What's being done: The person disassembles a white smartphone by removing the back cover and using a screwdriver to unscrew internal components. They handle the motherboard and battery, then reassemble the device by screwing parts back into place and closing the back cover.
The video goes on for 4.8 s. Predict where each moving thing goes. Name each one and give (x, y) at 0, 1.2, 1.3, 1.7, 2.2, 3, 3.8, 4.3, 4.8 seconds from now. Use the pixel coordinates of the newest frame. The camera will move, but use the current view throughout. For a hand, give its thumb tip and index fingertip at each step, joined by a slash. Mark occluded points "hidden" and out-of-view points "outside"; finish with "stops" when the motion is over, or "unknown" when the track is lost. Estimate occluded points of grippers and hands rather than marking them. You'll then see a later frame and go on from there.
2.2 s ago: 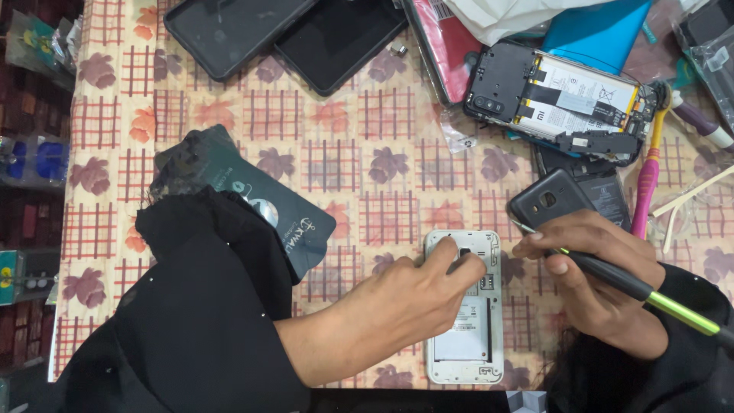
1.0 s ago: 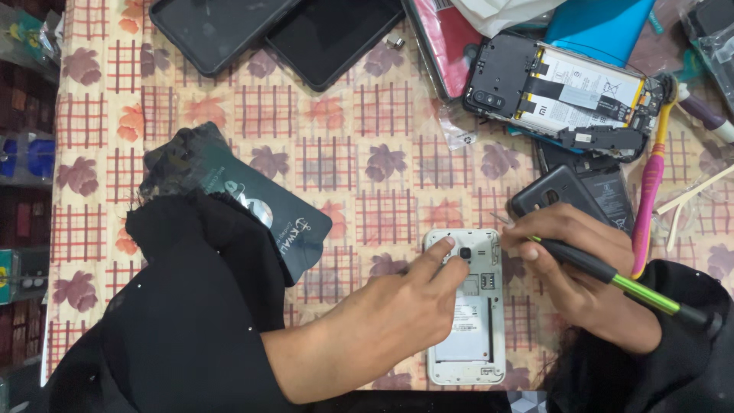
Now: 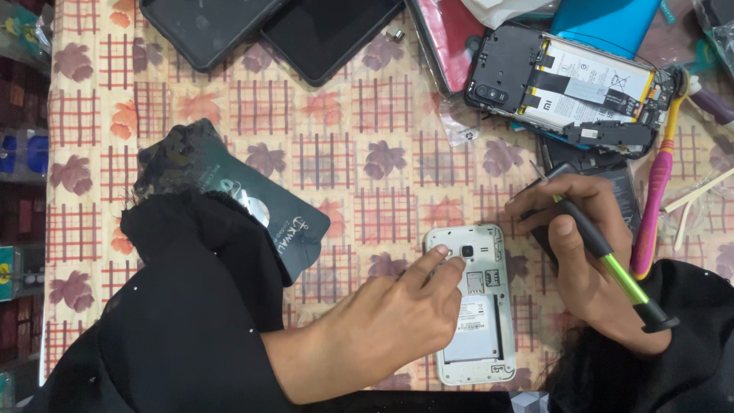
green and black screwdriver: (603, 252) (552, 269) (558, 270) (553, 271) (548, 291) (554, 290) (580, 272) (575, 260) (563, 259)
left hand: (418, 298)/(433, 273) (425, 296)/(444, 279) (432, 298)/(447, 280) (437, 303)/(442, 284) (434, 303)/(441, 285) (430, 306)/(443, 289) (432, 304)/(446, 288) (431, 302)/(444, 290) (451, 322)/(447, 279)
right hand: (557, 217)/(549, 192) (526, 295)/(574, 236) (531, 292)/(531, 252) (606, 287)/(518, 278) (529, 306)/(552, 272) (528, 307)/(543, 286) (553, 295)/(584, 247) (549, 275)/(602, 239) (536, 272)/(609, 250)

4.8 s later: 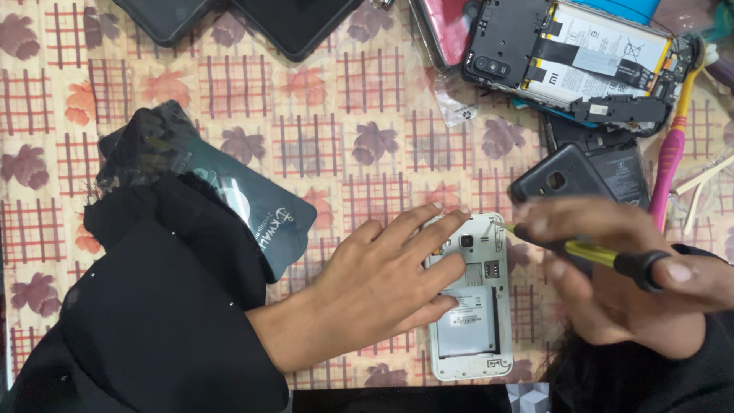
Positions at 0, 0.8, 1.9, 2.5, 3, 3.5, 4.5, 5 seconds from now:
white smartphone: (468, 296) (462, 304) (433, 208) (432, 207) (433, 209) stops
green and black screwdriver: (570, 247) (569, 249) (547, 303) (525, 319) (529, 324) (520, 320) (466, 361) (497, 310)
left hand: (448, 310)/(444, 266) (444, 310)/(437, 247) (438, 274)/(423, 165) (440, 276)/(425, 165) (441, 279)/(426, 166) (436, 279)/(427, 168) (436, 284)/(427, 174) (464, 320)/(477, 296)
right hand: (539, 258)/(624, 240) (532, 272)/(557, 229) (518, 316)/(525, 295) (481, 321)/(494, 305) (517, 339)/(565, 340) (544, 342)/(512, 308) outside/(445, 342) (482, 327)/(584, 318)

